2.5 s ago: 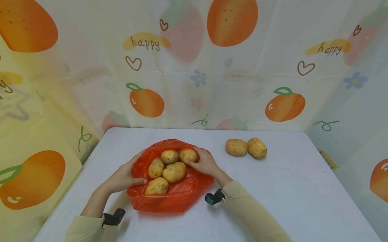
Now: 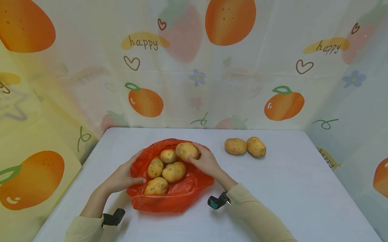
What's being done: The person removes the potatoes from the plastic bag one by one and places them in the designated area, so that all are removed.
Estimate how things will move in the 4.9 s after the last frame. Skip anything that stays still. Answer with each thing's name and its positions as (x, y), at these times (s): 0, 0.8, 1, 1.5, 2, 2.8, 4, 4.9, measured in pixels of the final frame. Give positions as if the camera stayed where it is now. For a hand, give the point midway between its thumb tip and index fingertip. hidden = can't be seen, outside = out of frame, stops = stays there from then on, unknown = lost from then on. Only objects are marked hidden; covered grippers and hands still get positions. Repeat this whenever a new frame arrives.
yellow potato: (187, 152) (192, 152) (195, 151) (205, 148) (216, 141) (239, 133) (265, 132) (274, 141)
right hand: (186, 149) (192, 151) (195, 150) (204, 147) (216, 141) (238, 132) (264, 131) (275, 140)

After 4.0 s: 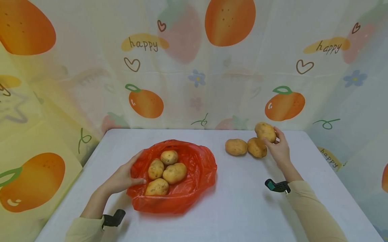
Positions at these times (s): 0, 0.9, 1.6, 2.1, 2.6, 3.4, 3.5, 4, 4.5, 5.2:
yellow potato: (266, 132) (275, 142) (275, 147) stops
right hand: (265, 131) (276, 141) (275, 146) stops

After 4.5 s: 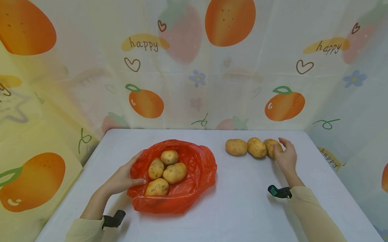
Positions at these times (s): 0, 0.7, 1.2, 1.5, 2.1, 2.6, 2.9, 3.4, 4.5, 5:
right hand: (273, 142) (257, 136) (242, 137) (233, 138) (217, 143) (202, 150) (191, 158) (184, 161) (175, 167) (176, 168)

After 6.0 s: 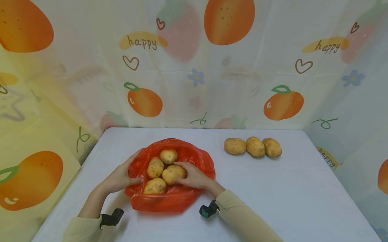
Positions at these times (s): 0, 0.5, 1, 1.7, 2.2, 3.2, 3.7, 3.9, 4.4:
yellow potato: (175, 175) (176, 175) (179, 172) (185, 170) (195, 162) (219, 157) (229, 157) (233, 158) (239, 159)
right hand: (170, 170) (171, 171) (174, 169) (180, 167) (190, 159) (215, 154) (225, 156) (229, 156) (235, 156)

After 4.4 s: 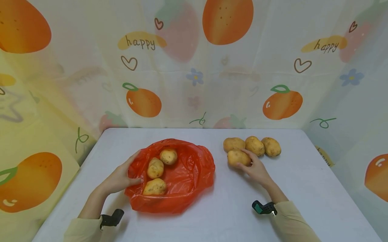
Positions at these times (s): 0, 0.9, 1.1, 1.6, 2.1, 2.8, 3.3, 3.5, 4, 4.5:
right hand: (235, 156) (239, 158) (239, 158) (239, 157) (239, 156) (241, 155) (239, 149) (234, 146) (217, 146) (195, 156)

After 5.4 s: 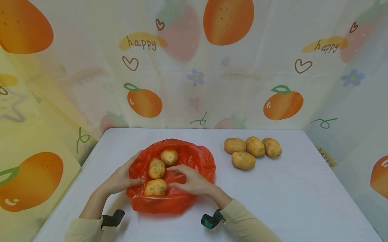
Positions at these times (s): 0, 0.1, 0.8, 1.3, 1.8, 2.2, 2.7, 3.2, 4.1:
yellow potato: (156, 188) (156, 188) (156, 188) (156, 189) (156, 189) (157, 190) (158, 189) (165, 189) (177, 178)
right hand: (166, 177) (164, 179) (157, 186) (153, 186) (151, 187) (151, 188) (154, 187) (161, 187) (175, 176)

